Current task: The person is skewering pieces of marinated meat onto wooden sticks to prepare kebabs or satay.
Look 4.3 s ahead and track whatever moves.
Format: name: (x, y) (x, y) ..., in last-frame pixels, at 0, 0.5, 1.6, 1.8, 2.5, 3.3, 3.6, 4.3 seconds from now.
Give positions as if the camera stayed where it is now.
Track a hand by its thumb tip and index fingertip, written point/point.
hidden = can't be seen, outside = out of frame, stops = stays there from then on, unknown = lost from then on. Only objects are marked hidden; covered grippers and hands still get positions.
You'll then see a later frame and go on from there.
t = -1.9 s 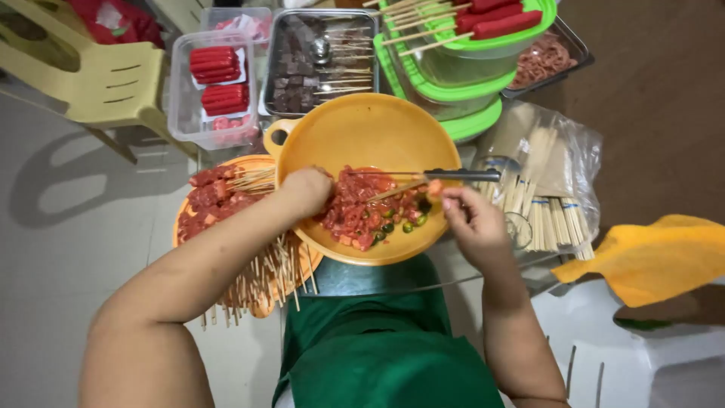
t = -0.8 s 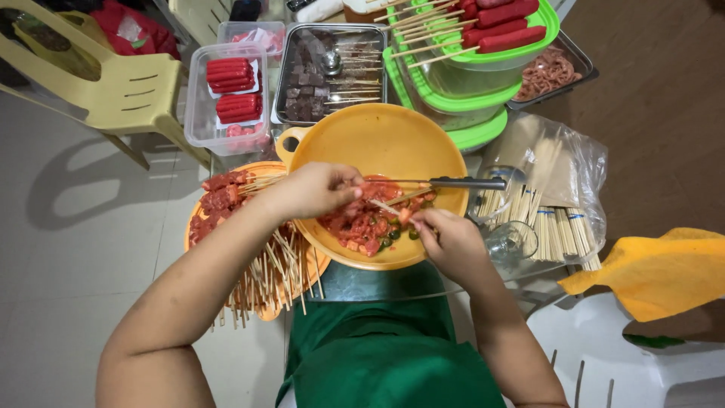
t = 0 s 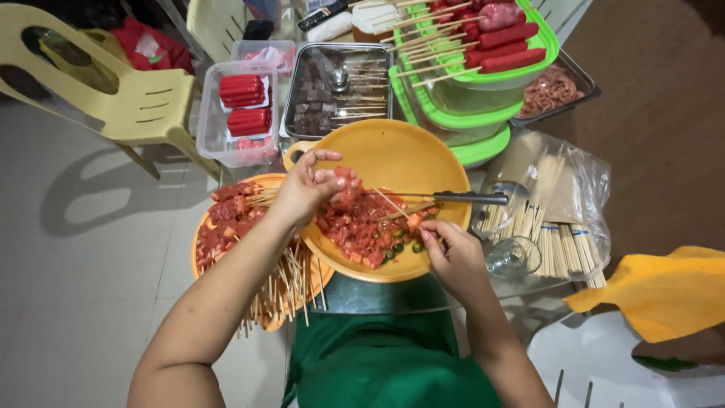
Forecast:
wooden skewer with a fat cube: (403, 213) (396, 222) (401, 220) (400, 219) (400, 214) (398, 226) stops
long slice of marinated meat: (344, 188) (348, 175) (360, 178) (362, 182) (374, 192) (345, 186) (347, 190) (363, 197)
left hand: (348, 182)/(340, 155) (353, 180)/(337, 159) (371, 187)/(346, 167) (374, 189)/(347, 172) (344, 179)/(380, 182) (357, 193)/(352, 176) (359, 197)/(354, 183) (374, 205)/(370, 194)
right hand: (424, 233)/(420, 227) (417, 245)/(413, 235) (422, 242)/(417, 233) (421, 241)/(415, 233) (410, 228)/(403, 221) (422, 247)/(417, 239) (419, 246)/(413, 236) (412, 242)/(406, 233)

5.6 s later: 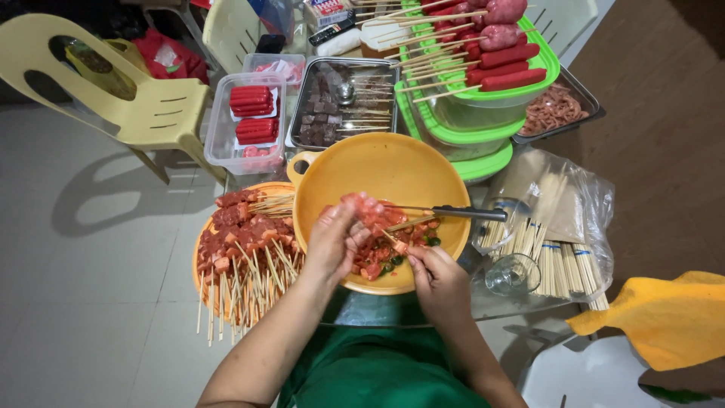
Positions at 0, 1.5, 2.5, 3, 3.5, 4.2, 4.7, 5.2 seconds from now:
long slice of marinated meat: (365, 210) (372, 221) (374, 224) (373, 223) (375, 221) (381, 225) stops
left hand: (352, 202)/(360, 194) (360, 209)/(367, 202) (361, 212)/(361, 197) (367, 213)/(367, 200) (361, 211)/(357, 195) (366, 209)/(362, 200) (376, 212)/(372, 207) (377, 214)/(374, 209)

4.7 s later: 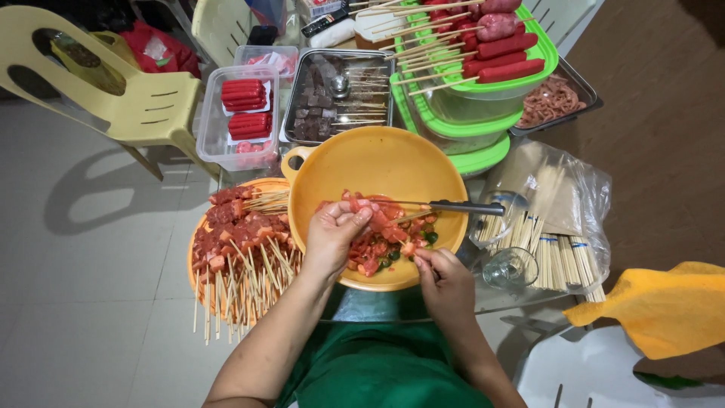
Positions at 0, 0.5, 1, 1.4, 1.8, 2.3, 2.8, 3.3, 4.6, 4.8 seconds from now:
left hand: (371, 209)/(368, 203) (373, 210)/(370, 205) (393, 225)/(379, 199) (373, 208)/(370, 196) (380, 211)/(376, 199) (363, 200)/(363, 192) (371, 207)/(370, 200) (363, 204)/(363, 194) (366, 202)/(374, 196) (370, 202)/(377, 196)

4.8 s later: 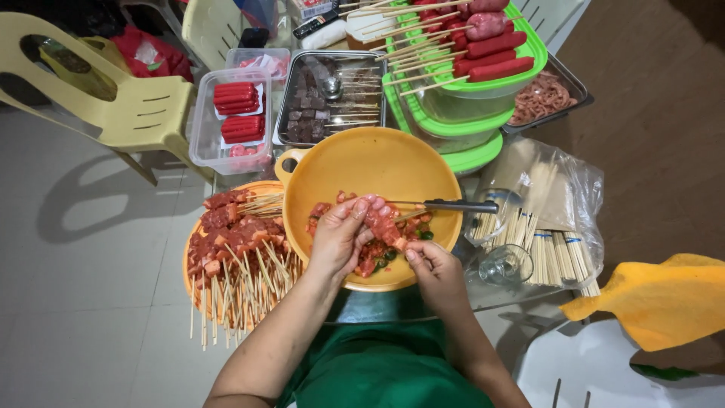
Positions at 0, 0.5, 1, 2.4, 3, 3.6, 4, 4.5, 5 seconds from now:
long slice of marinated meat: (381, 223) (373, 218) (377, 218) (374, 223) (365, 211) (376, 221) (374, 220) (368, 223) (372, 217)
left hand: (363, 203)/(371, 197) (381, 215)/(380, 201) (397, 230)/(388, 205) (362, 202)/(367, 196) (384, 221)/(384, 207) (377, 210)/(380, 196) (375, 214)/(378, 193) (351, 198)/(362, 195) (330, 202)/(358, 192)

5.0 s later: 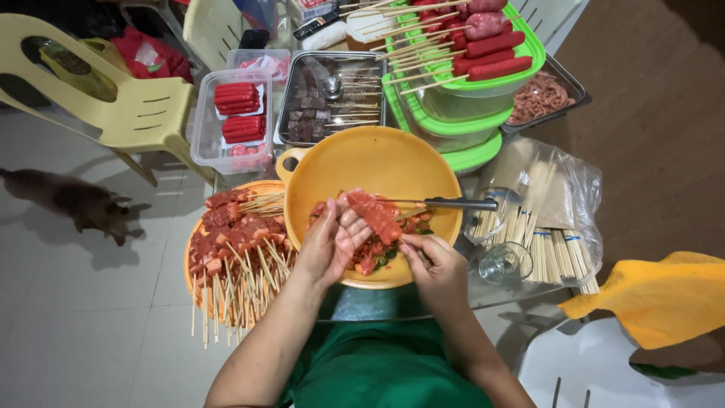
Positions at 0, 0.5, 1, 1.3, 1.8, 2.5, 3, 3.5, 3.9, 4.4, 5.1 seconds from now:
wooden skewer with a fat cube: (390, 233) (386, 234) (386, 240) (387, 240) (368, 205) (236, 185) (247, 197) stops
long slice of marinated meat: (373, 215) (371, 219) (367, 226) (368, 225) (344, 196) (219, 192) (223, 201) stops
left hand: (331, 200)/(358, 190) (365, 220)/(362, 201) (335, 201)/(350, 191) (339, 204)/(353, 198) (356, 252)/(352, 216) (194, 315)/(222, 290) (196, 308)/(208, 282) (292, 254)/(300, 225) (366, 229)/(364, 222) (368, 216)/(365, 215) (391, 211)/(386, 214)
right hand: (402, 247)/(401, 237) (397, 249)/(396, 239) (398, 252)/(394, 244) (400, 252)/(394, 244) (385, 215)/(377, 213) (238, 179)/(240, 183) (254, 174)/(239, 171) (403, 212)/(407, 218) (408, 204)/(408, 208) (436, 218)/(438, 226) (447, 207)/(447, 219)

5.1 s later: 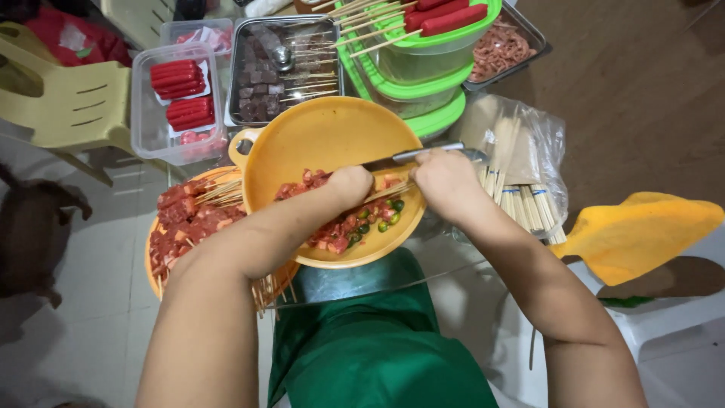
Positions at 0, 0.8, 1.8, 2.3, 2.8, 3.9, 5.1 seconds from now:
black-handled kitchen knife: (402, 158) (370, 190) (390, 195) stops
bare wooden skewer: hidden (381, 176) (375, 192) (376, 197) (376, 203) (381, 197) (373, 187)
small chunk of marinated fat: hidden (300, 171) (335, 187) (337, 190) (337, 194) (343, 187) (338, 166)
left hand: (365, 183)/(361, 187) (299, 167)/(307, 159) (331, 183)/(338, 173) (339, 191)/(343, 178) (344, 197)/(348, 182) (333, 187)/(338, 173) (338, 160)/(336, 147)
right hand: (420, 173)/(421, 185) (411, 183)/(409, 179) (407, 202)/(398, 195) (410, 206)/(400, 200) (401, 210)/(394, 206) (399, 207)/(394, 201) (380, 196)/(377, 192)

